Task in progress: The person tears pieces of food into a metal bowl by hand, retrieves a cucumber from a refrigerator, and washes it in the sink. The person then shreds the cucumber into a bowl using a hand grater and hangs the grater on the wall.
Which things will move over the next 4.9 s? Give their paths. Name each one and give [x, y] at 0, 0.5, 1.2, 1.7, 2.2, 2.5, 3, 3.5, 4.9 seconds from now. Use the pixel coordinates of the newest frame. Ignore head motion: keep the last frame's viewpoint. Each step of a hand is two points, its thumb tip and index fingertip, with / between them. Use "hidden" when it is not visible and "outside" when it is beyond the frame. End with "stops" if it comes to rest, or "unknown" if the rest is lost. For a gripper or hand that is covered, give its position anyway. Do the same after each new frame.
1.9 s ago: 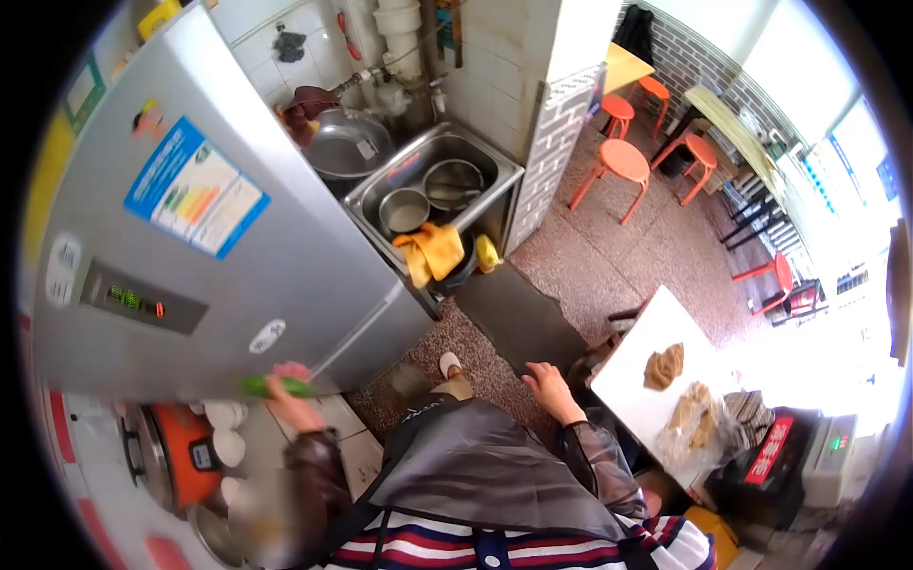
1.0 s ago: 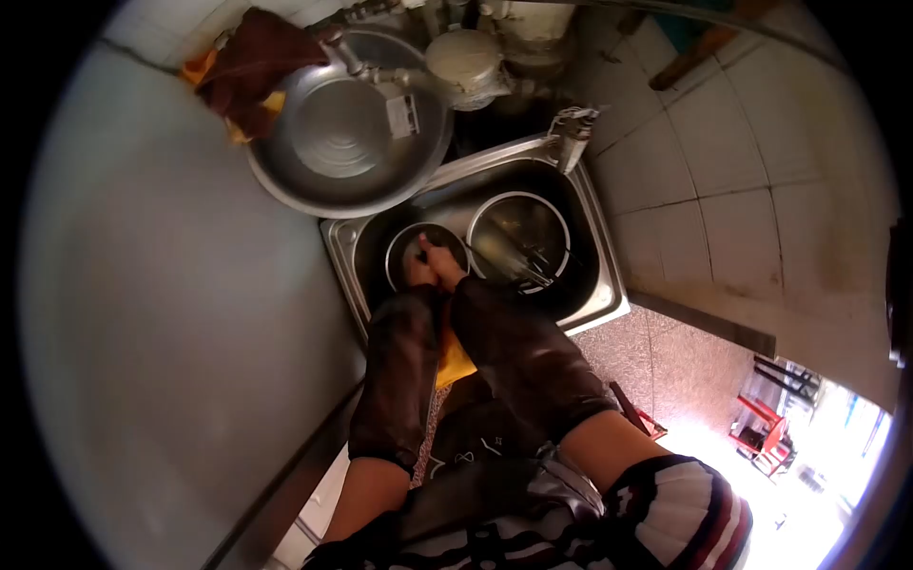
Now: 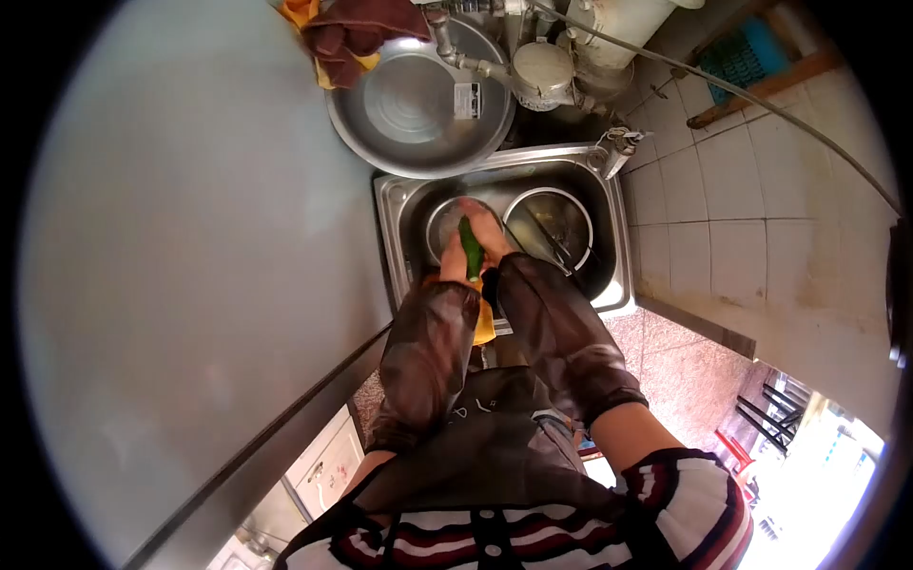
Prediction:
green cucumber: [471, 248] [434, 266] [522, 258] [605, 247] [630, 327] [513, 413] [319, 506] [249, 543] [290, 561]
wooden grater with blue plate: [749, 63] [749, 63] [749, 63] [749, 63] [795, 73] [677, 460] [286, 550] [262, 556] outside
left hand: [444, 227]/[463, 233] [419, 246]/[438, 245] [503, 234]/[537, 239] [592, 215]/[586, 188] [809, 141]/[772, 74] [675, 418]/[699, 448] [325, 563]/[289, 538] outside/[272, 567] outside
right hand: [458, 219]/[448, 218] [461, 226]/[456, 227] [544, 194]/[532, 191] [594, 270]/[613, 238] [624, 340]/[642, 310] [619, 318]/[621, 305] [302, 505]/[305, 497] [260, 550]/[257, 544] [293, 565]/[292, 560]

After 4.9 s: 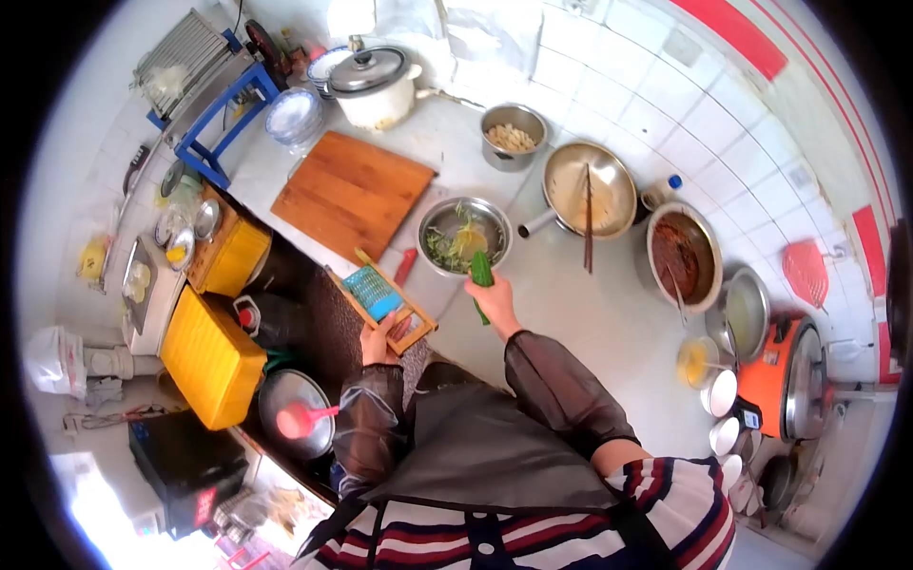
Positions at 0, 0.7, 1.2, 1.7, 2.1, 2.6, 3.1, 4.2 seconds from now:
green cucumber: [482, 281] [570, 331] [628, 233] [642, 226] [564, 346] [565, 315] [553, 338] [573, 306]
wooden grater with blue plate: [379, 301] [492, 378] [483, 375] [509, 359] [543, 342] [566, 348] [550, 341] [568, 340]
metal bowl of green shreds: [465, 237] [552, 328] stops
left hand: [393, 314]/[389, 306] [501, 398]/[496, 381] [488, 404]/[481, 380] [511, 389]/[506, 368] [549, 371]/[544, 354] [570, 368]/[567, 358] [563, 364]/[559, 351] [572, 363]/[564, 351]
right hand: [471, 283]/[477, 279] [576, 340]/[582, 325] [613, 232]/[617, 231] [631, 219]/[632, 226] [571, 362]/[578, 335] [570, 333]/[577, 304] [568, 350]/[571, 328] [574, 327]/[585, 297]

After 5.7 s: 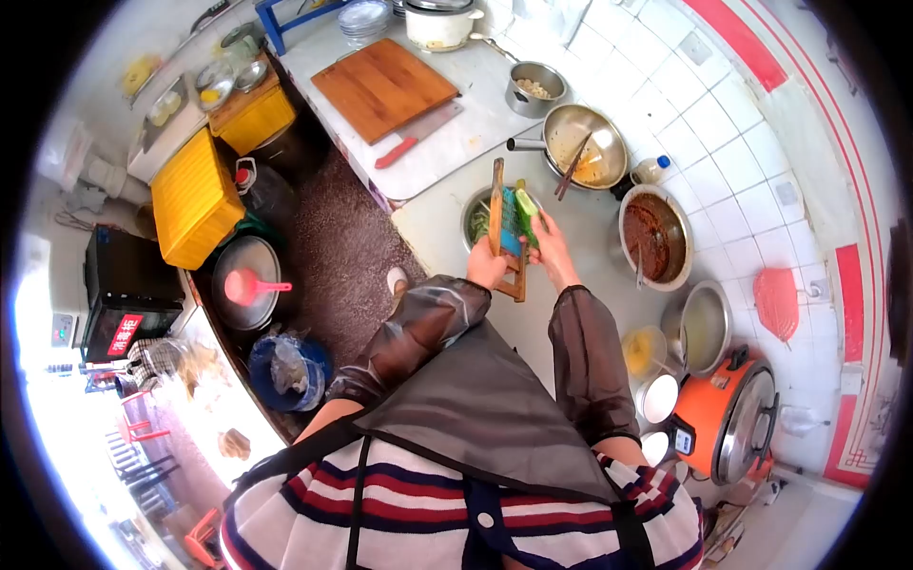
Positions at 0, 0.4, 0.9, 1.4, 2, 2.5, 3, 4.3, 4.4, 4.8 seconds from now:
green cucumber: [528, 214] [532, 195] [530, 209] [525, 200] [524, 217] [512, 221] [537, 198] [535, 198] [535, 211] [527, 219]
right hand: [537, 220]/[535, 214] [527, 216]/[540, 193] [545, 209]/[534, 207] [522, 231]/[530, 207] [528, 239]/[534, 224] [515, 241]/[526, 217] [537, 210]/[539, 196] [543, 214]/[542, 201] [547, 217]/[540, 210] [528, 233]/[536, 226]

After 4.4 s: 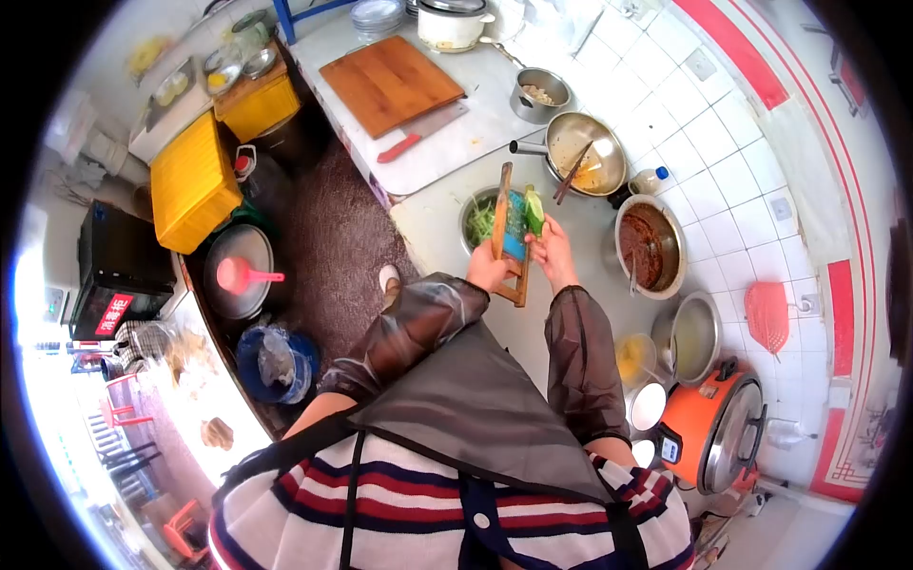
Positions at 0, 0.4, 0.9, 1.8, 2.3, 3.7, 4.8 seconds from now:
green cucumber: [534, 212] [526, 220] [536, 201] [528, 205] [567, 275] hidden hidden
wooden grater with blue plate: [511, 232] [513, 229] [519, 241] [514, 240] [479, 225] [360, 239] [509, 232]
left hand: [512, 261]/[509, 250] [513, 265]/[509, 255] [516, 270]/[513, 257] [512, 267]/[508, 254] [466, 244]/[469, 244] [350, 289]/[353, 286] [473, 253]/[470, 240]
right hand: [546, 219]/[539, 212] [526, 233]/[534, 227] [537, 210]/[538, 204] [531, 219]/[537, 209] [576, 265]/[564, 263] [395, 261]/[378, 274] [512, 275]/[516, 256]

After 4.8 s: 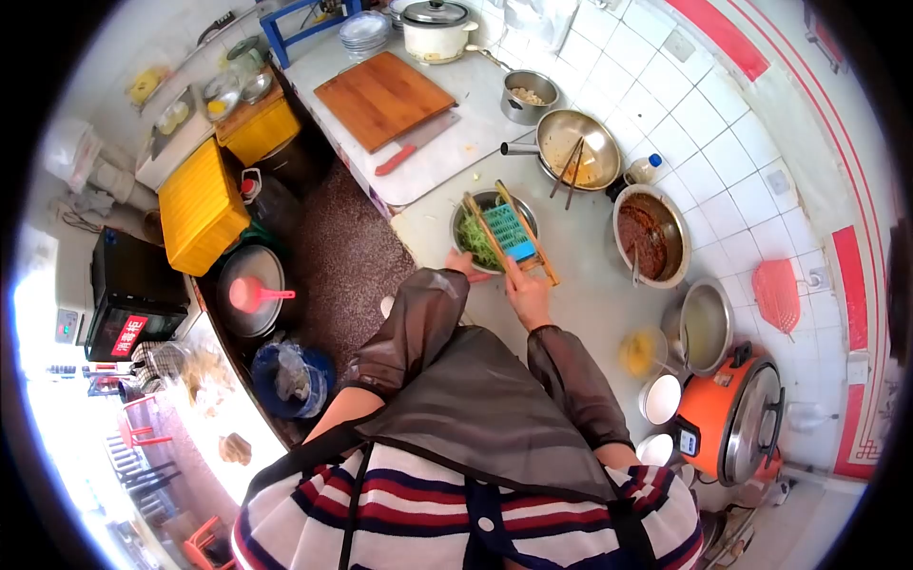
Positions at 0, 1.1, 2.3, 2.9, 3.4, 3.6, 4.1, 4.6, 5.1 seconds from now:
wooden grater with blue plate: [508, 234] [498, 236] [536, 88] [536, 88] [536, 88] [536, 88] [536, 88] [529, 75] [475, 268]
metal bowl of green shreds: [492, 232] [497, 233] [353, 243] [392, 288] [401, 303] [403, 303] [392, 127] [474, 67] [479, 75]
left hand: [472, 257]/[469, 244] [478, 256]/[471, 249] [332, 278]/[329, 268] [365, 316]/[365, 304] [373, 330]/[373, 317] [371, 330]/[372, 318] [362, 159]/[364, 150] [451, 74]/[455, 74] [451, 225]/[457, 252]
right hand: [511, 275]/[513, 256] [534, 260]/[527, 262] [477, 166]/[483, 154] [522, 275]/[532, 258] [492, 267]/[499, 247] [454, 274]/[456, 258] [502, 104]/[528, 81] [519, 82]/[551, 67] [452, 299]/[444, 257]

